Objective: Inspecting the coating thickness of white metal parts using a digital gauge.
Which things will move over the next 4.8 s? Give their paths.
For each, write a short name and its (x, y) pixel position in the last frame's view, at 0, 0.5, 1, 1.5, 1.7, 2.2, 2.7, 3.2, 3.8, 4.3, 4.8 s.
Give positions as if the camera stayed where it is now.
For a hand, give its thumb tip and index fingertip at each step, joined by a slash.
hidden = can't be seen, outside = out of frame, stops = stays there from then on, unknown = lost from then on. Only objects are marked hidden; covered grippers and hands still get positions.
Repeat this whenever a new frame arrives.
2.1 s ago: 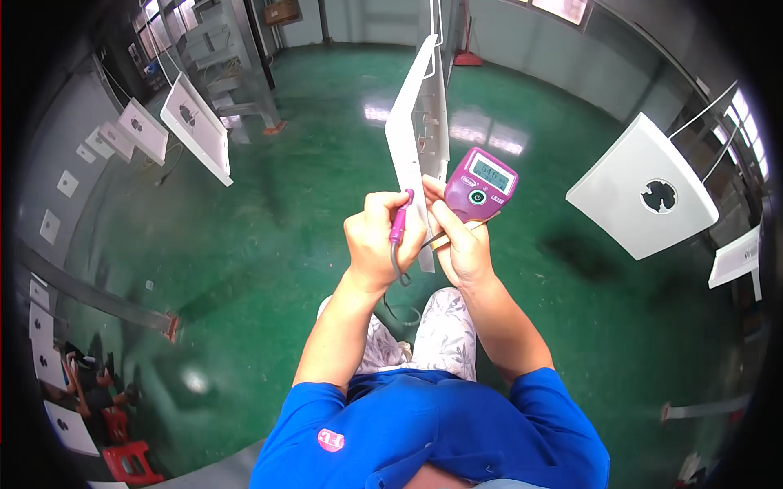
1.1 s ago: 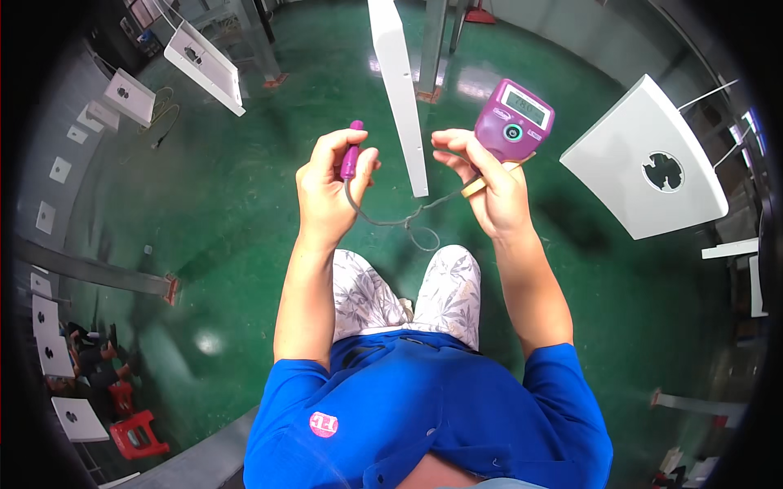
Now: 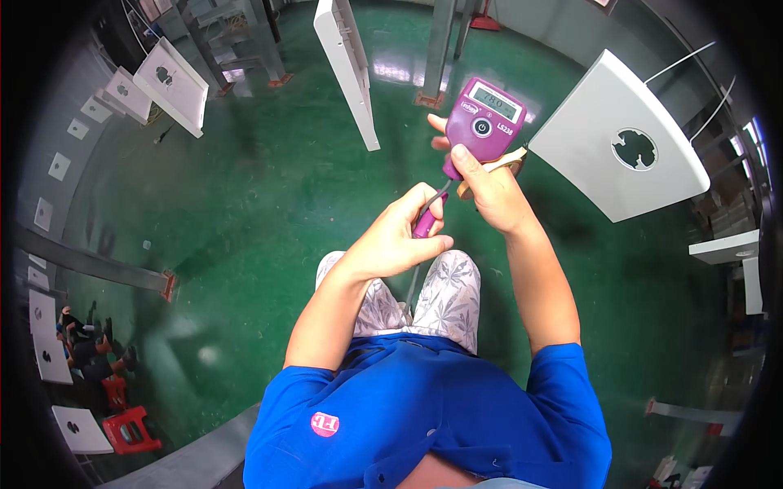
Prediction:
purple digital thickness gauge: (485, 121) (547, 116) (528, 151) (591, 161) (598, 174) (621, 203) (646, 217) (670, 226) (627, 222) (605, 222) (613, 227)
purple probe on a cable: (427, 220) (446, 190) (426, 150) (504, 224) (517, 238) (428, 187) (434, 229) (397, 299) (405, 291) (404, 290) (514, 256)
white metal panel with round cutout: (620, 141) (620, 141) (620, 141) (620, 141) (620, 141) (620, 141) (620, 141) (604, 132) (587, 137) (576, 145) (585, 156)
left hand: (447, 238)/(452, 193) (450, 197)/(453, 171) (445, 141)/(448, 135) (520, 250)/(521, 225) (516, 254)/(526, 221) (458, 183)/(449, 168) (453, 222)/(455, 222) (403, 291)/(408, 298) (415, 289)/(412, 296) (415, 287)/(414, 295) (517, 262)/(512, 261)
right hand: (454, 143)/(440, 117) (520, 128)/(490, 123) (492, 200)/(482, 174) (550, 178)/(545, 162) (561, 189)/(555, 173) (597, 239)/(585, 221) (622, 229)/(618, 224) (661, 215)/(653, 203) (608, 229)/(598, 217) (585, 237)/(573, 220) (593, 241)/(581, 221)

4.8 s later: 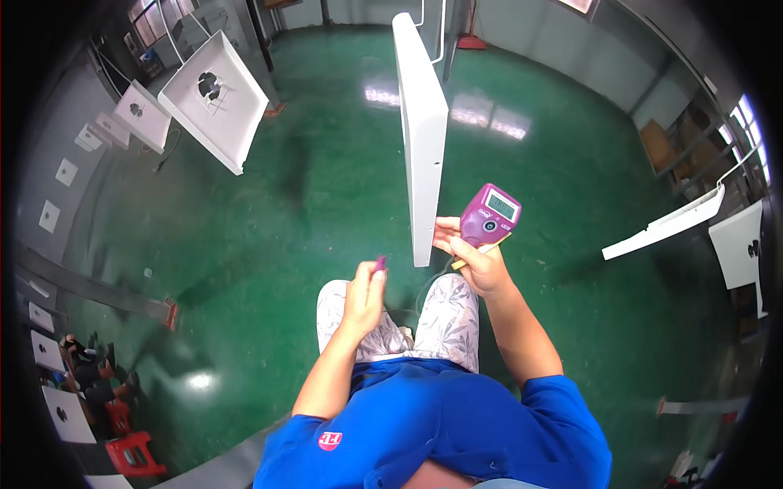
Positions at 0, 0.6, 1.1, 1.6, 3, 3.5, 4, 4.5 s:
purple digital thickness gauge: (491, 216) (504, 199) (498, 207) (552, 237) (619, 271) (663, 253) (643, 247) (676, 255)
purple probe on a cable: (378, 267) (431, 226) (438, 231) (380, 298) (381, 316) (386, 321) (402, 330) (409, 329)
white metal panel with round cutout: (422, 134) (426, 122) (431, 130) (567, 139) stops
white metal panel with round cutout: (667, 225) (667, 225) (667, 225) (667, 225) (667, 225) (668, 231) (673, 234) (637, 189)
left hand: (378, 273)/(380, 273) (422, 210)/(447, 222) (429, 211)/(457, 223) (385, 301)/(383, 295) (391, 315)/(387, 315) (393, 321)/(392, 320) (410, 329)/(406, 329) (417, 332)/(414, 329)
right hand: (453, 238)/(439, 216) (458, 223)/(443, 191) (460, 233)/(443, 202) (514, 240)/(514, 220) (603, 263)/(601, 259) (649, 240)/(647, 233) (633, 243)/(638, 228) (669, 245)/(660, 233)

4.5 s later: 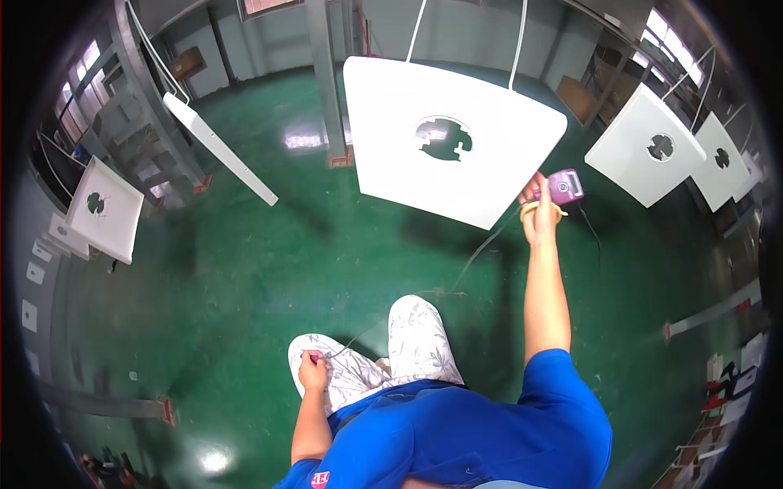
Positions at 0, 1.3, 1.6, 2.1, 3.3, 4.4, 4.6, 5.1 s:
purple digital thickness gauge: (564, 187) (449, 277) (421, 315) (421, 324) (510, 290) (524, 292) stops
purple probe on a cable: (314, 357) (350, 355) (355, 360) hidden (408, 312) (416, 315) (413, 313) (404, 306)
white metal panel with round cutout: (445, 138) (497, 134) (512, 157) (557, 159) (548, 140) (606, 150) (602, 154) (584, 164)
left hand: (323, 358)/(319, 356) (359, 356)/(355, 353) (364, 360)/(359, 357) (402, 320)/(390, 315) (434, 301)/(404, 283) (444, 304)/(411, 286) (439, 301)/(411, 286) (426, 294)/(403, 286)
right hand: (548, 179)/(535, 172) (438, 283)/(436, 253) (421, 315)/(415, 284) (430, 322)/(420, 290) (503, 300)/(498, 308) (519, 301)/(515, 310) stops

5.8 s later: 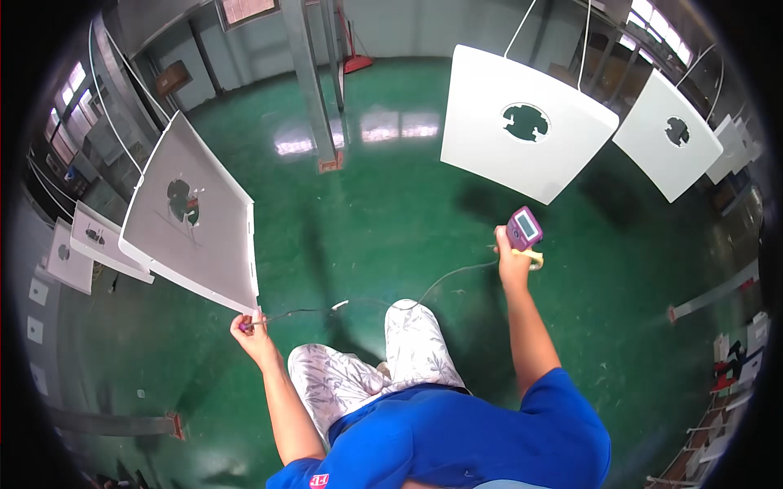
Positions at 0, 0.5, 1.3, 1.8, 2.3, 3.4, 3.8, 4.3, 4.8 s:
purple digital thickness gauge: (524, 230) (483, 153) (546, 165) (538, 157) (550, 158) (539, 144) (458, 135) (470, 134) (492, 264)
purple probe on a cable: (247, 325) (320, 375) (332, 367) (335, 364) (338, 365) (352, 362) (367, 357) (391, 340) (390, 356)
white metal panel with round cutout: (192, 214) (79, 222) stops
white metal panel with round cutout: (524, 123) (512, 121) (491, 135) (536, 158) (547, 155) (478, 139) (459, 122) (478, 105) (504, 97)
left hand: (256, 313)/(245, 315) (326, 367)/(322, 372) (339, 360)/(337, 366) (344, 357)/(341, 363) (345, 357)/(341, 362) (361, 352)/(356, 356) (387, 352)/(379, 355) (411, 334)/(402, 337) (412, 355)/(401, 355)
right hand: (502, 229)/(503, 227) (485, 156)/(491, 144) (518, 156)/(504, 160) (530, 167)/(516, 161) (550, 166)/(535, 158) (514, 141)/(497, 135) (449, 136)/(456, 113) (457, 144)/(451, 138) (479, 278)/(482, 283)

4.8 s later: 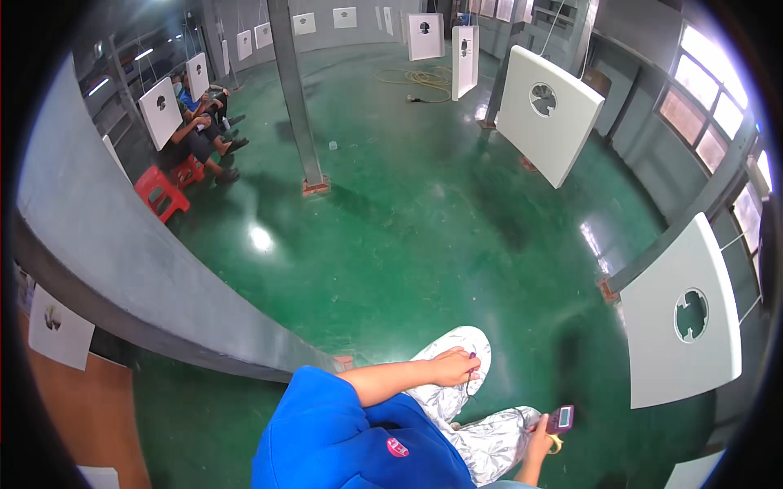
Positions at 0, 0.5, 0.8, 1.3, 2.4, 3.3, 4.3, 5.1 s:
purple digital thickness gauge: (560, 421) (478, 434) (470, 445) (470, 441) (473, 455) (470, 452) (466, 467) outside
purple probe on a cable: (472, 361) (443, 376) (447, 403) (443, 418) (446, 432) (445, 428) (442, 443) (446, 469)
left hand: (477, 378)/(473, 370) (449, 393)/(446, 385) (449, 423)/(448, 414) (440, 437)/(440, 426) (443, 448)/(443, 439) (437, 444)/(439, 435) (432, 459)/(436, 451) (435, 484)/(439, 476)
right hand: (547, 414)/(541, 420) (478, 440)/(482, 443) (472, 451)/(475, 457) (476, 452)/(479, 453) (476, 465)/(480, 466) (477, 467)/(481, 466) (474, 483)/(477, 481) outside

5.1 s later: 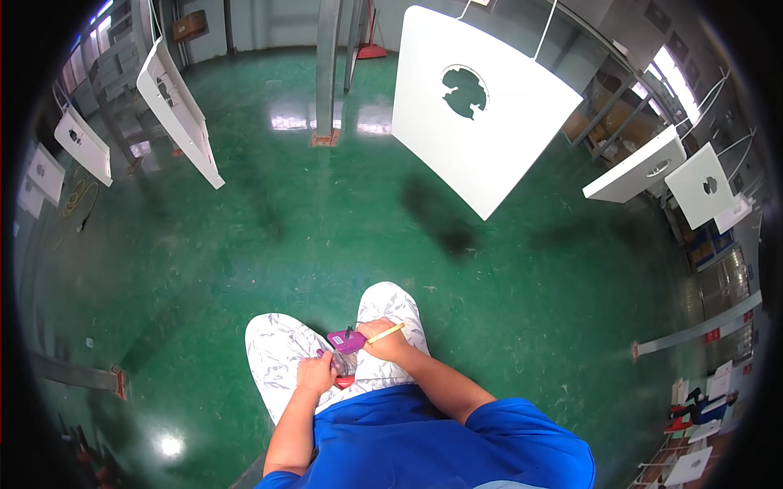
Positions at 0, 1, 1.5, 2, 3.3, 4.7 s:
purple digital thickness gauge: (346, 341) (421, 300) (529, 204) (450, 235) (469, 264) (348, 302)
purple probe on a cable: (322, 355) (360, 357) (356, 354) (366, 356) (368, 352) (310, 295)
white metal panel with round cutout: (477, 105) (477, 105) (482, 108) (420, 125) (419, 84) (419, 84)
left hand: (336, 368)/(330, 362) (368, 362)/(360, 365) (366, 367)/(364, 362) (377, 364)/(372, 362) (379, 366)/(377, 357) (337, 297)/(334, 269)
right hand: (362, 338)/(365, 334) (407, 311)/(408, 310) (510, 199)/(503, 191) (425, 246)/(415, 239) (451, 271)/(444, 277) (349, 294)/(338, 284)

